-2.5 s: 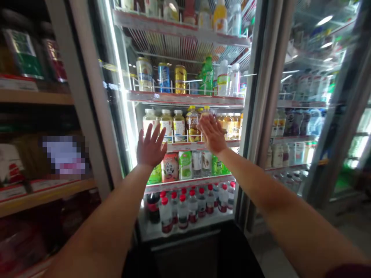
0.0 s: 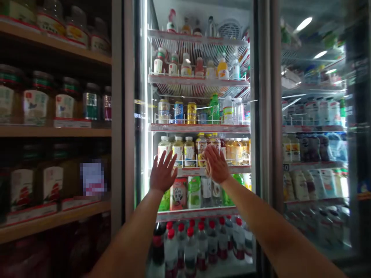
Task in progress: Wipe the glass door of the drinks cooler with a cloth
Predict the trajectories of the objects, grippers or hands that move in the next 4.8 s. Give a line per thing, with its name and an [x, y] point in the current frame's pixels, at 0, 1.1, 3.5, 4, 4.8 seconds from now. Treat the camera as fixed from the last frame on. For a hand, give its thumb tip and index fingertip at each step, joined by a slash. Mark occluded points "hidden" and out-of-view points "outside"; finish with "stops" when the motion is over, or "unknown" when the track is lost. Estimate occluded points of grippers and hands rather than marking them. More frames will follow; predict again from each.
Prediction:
beige patterned cloth: [208, 160] [189, 157] [165, 171] [176, 180] [183, 167]
left hand: [175, 167]/[177, 153] [183, 167]/[180, 153] [164, 185]/[170, 173] [171, 190]/[178, 179] [181, 175]/[186, 163]
right hand: [207, 161]/[203, 151] [190, 165]/[188, 150] unknown

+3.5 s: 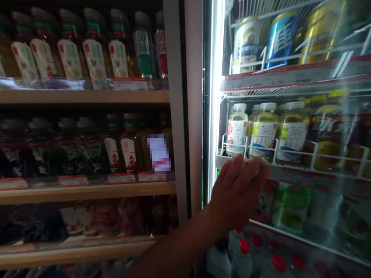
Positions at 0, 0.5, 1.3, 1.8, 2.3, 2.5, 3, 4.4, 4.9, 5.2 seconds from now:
beige patterned cloth: [255, 164] [281, 189] [318, 170] [328, 155] [323, 146] [303, 104] hidden [351, 144] outside outside
left hand: [255, 191]/[269, 174] [270, 205]/[290, 190] [301, 186]/[348, 166] [307, 167]/[366, 146] [305, 166]/[352, 148] [296, 140]/[336, 107] unknown

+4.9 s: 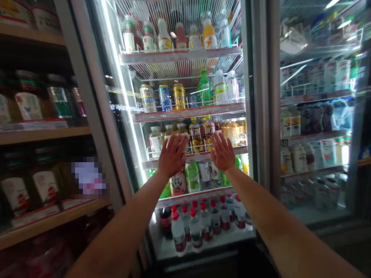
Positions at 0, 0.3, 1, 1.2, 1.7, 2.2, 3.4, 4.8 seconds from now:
beige patterned cloth: [183, 141] [184, 139] [186, 141] [194, 155] [181, 142] [195, 150] [196, 184] [200, 176]
left hand: [184, 153]/[187, 140] [186, 150]/[188, 136] [188, 154]/[195, 142] [192, 163]/[200, 152] [184, 155]/[192, 143] [192, 158]/[191, 143] [178, 167]/[177, 154] [178, 167]/[177, 155]
right hand: [212, 150]/[210, 137] [212, 150]/[210, 138] [212, 151]/[210, 137] [212, 150]/[210, 137] [212, 149]/[209, 138] [194, 164]/[192, 151] [197, 190]/[193, 173] [204, 173]/[197, 167]

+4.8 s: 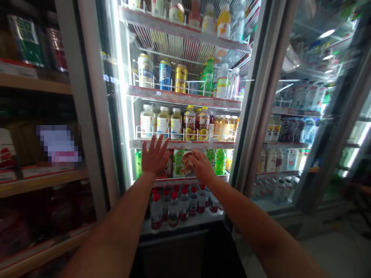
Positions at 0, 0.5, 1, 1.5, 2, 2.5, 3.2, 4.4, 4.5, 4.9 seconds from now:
beige patterned cloth: [188, 162] [193, 156] [196, 151] [198, 148] [194, 154] [196, 151] [201, 148] [196, 139] [194, 143] [196, 140]
left hand: [168, 151]/[169, 139] [167, 151]/[169, 138] [167, 151]/[169, 138] [168, 151]/[169, 138] [169, 152]/[169, 139] [168, 151]/[168, 139] [174, 129]/[173, 113] [171, 131]/[172, 116] stops
right hand: [192, 160]/[187, 154] [194, 155]/[191, 148] [195, 154]/[192, 149] [198, 150]/[194, 145] [198, 157]/[191, 152] [197, 155]/[191, 149] [203, 150]/[198, 145] [198, 142]/[193, 137] [196, 145]/[190, 140] [198, 142]/[192, 138]

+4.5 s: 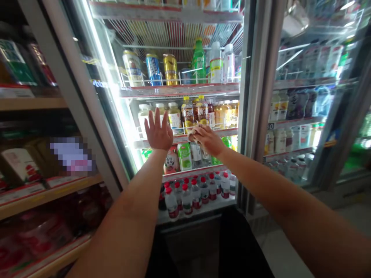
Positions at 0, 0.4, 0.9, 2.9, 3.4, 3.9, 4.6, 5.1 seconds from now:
beige patterned cloth: [194, 135] [195, 131] [193, 121] hidden [218, 122] [214, 123] [198, 123] [192, 126]
right hand: [196, 136]/[190, 133] [198, 133]/[191, 130] [193, 126]/[187, 121] unknown

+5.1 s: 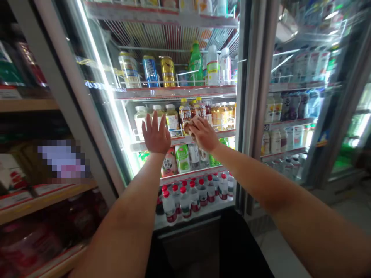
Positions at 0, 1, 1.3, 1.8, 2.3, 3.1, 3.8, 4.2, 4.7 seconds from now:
right hand: [192, 133]/[186, 126] [190, 134]/[186, 128] [188, 135]/[183, 132] [189, 131]/[183, 126] [189, 133]/[183, 128] [194, 127]/[186, 118] [198, 126]/[190, 119] [198, 125]/[190, 118] [195, 129]/[189, 121]

